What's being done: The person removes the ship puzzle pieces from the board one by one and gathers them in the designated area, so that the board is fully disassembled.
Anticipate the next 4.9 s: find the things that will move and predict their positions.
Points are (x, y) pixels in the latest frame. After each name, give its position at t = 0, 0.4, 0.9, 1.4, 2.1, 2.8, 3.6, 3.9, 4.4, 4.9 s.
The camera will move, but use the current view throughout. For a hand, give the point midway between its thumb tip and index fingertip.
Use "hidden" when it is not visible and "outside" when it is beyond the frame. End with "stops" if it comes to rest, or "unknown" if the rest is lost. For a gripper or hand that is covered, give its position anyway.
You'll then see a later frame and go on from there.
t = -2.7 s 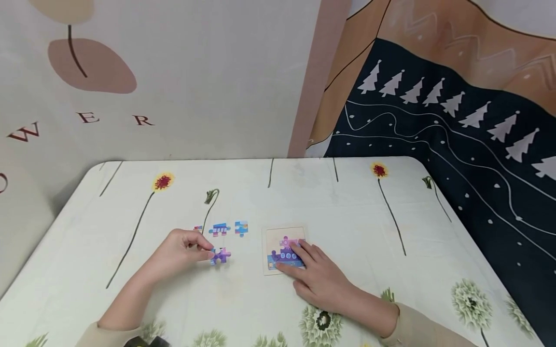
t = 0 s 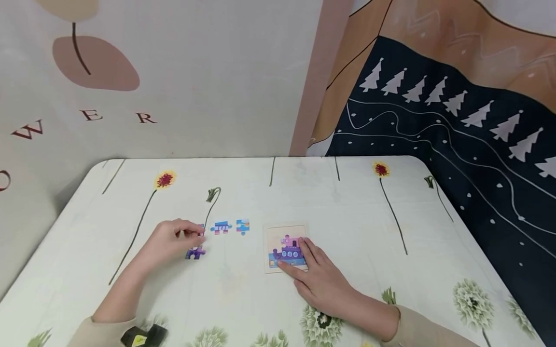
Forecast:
pink and purple puzzle piece: (289, 245) (289, 245) (289, 245) (289, 245) (289, 245) (289, 244) (287, 240) (279, 243) (257, 243) (230, 247)
left hand: (196, 237) (232, 231) (262, 232) (277, 239) (280, 243) (280, 242) (278, 233) (271, 234) (249, 236) (222, 240)

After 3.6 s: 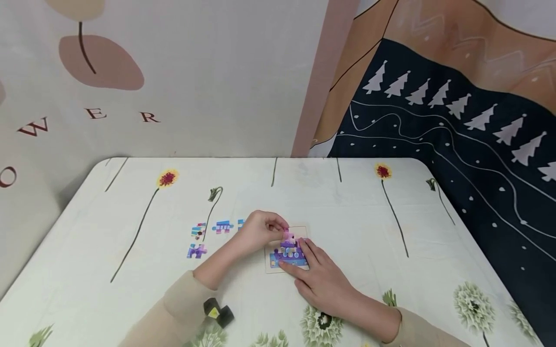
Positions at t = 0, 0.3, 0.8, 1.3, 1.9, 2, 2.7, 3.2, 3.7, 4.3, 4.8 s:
pink and purple puzzle piece: (288, 240) (281, 243) (259, 243) (231, 246) (222, 245) stops
left hand: (280, 233) (273, 234) (251, 236) (223, 240) (214, 240) (213, 240) (215, 243) (214, 244) (214, 244) (216, 243) (236, 236)

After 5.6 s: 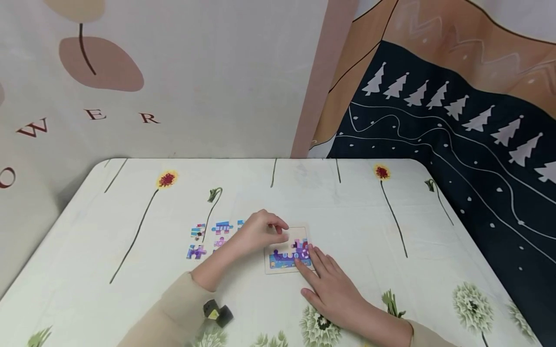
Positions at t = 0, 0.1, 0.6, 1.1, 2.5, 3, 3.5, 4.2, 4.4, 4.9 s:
pink and blue puzzle piece: (301, 246) (301, 246) (301, 246) (302, 246) (301, 242) (289, 240) (263, 243) (239, 247) stops
left hand: (280, 235) (283, 236) (290, 243) (291, 246) (290, 239) (278, 236) (252, 240) (227, 246) (231, 246) (233, 244)

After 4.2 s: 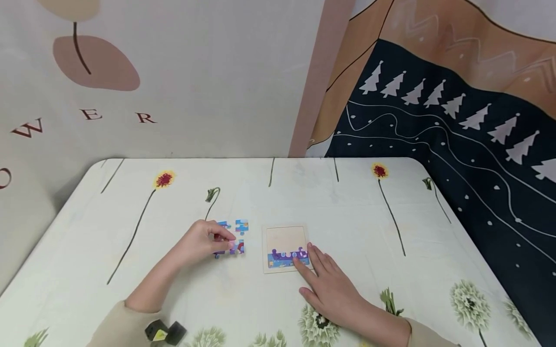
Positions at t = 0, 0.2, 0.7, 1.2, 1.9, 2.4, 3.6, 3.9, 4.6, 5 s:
blue corner puzzle piece with orange spot: (274, 259) (274, 259) (274, 259) (274, 259) (274, 259) (274, 259) (274, 258) (274, 257) (269, 255) (261, 257)
left hand: (225, 246) (228, 245) (231, 244) (230, 245) (252, 245) (268, 255) (269, 260) (269, 258) (261, 249) (252, 251)

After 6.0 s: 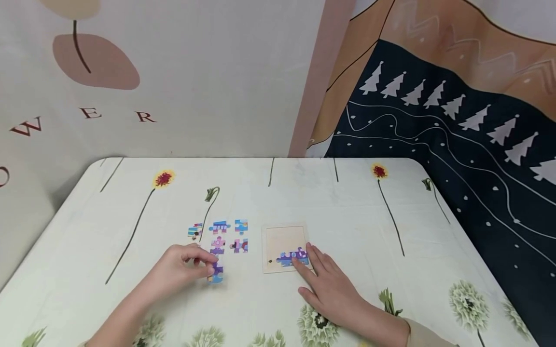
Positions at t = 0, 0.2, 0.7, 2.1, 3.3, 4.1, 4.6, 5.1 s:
blue corner puzzle piece with orange spot: (215, 273) (207, 273) (193, 273) (186, 275) hidden (185, 275) stops
left hand: (207, 267) (199, 267) (186, 265) (182, 269) (244, 259) (277, 259) stops

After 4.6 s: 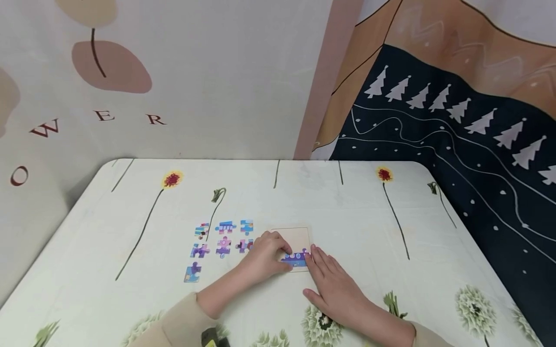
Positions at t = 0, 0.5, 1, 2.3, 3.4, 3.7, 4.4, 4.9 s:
blue puzzle piece with portholes: (295, 260) (293, 259) (295, 259) (263, 265) (225, 270) stops
left hand: (284, 263) (284, 262) (283, 258) (250, 263) (214, 266) stops

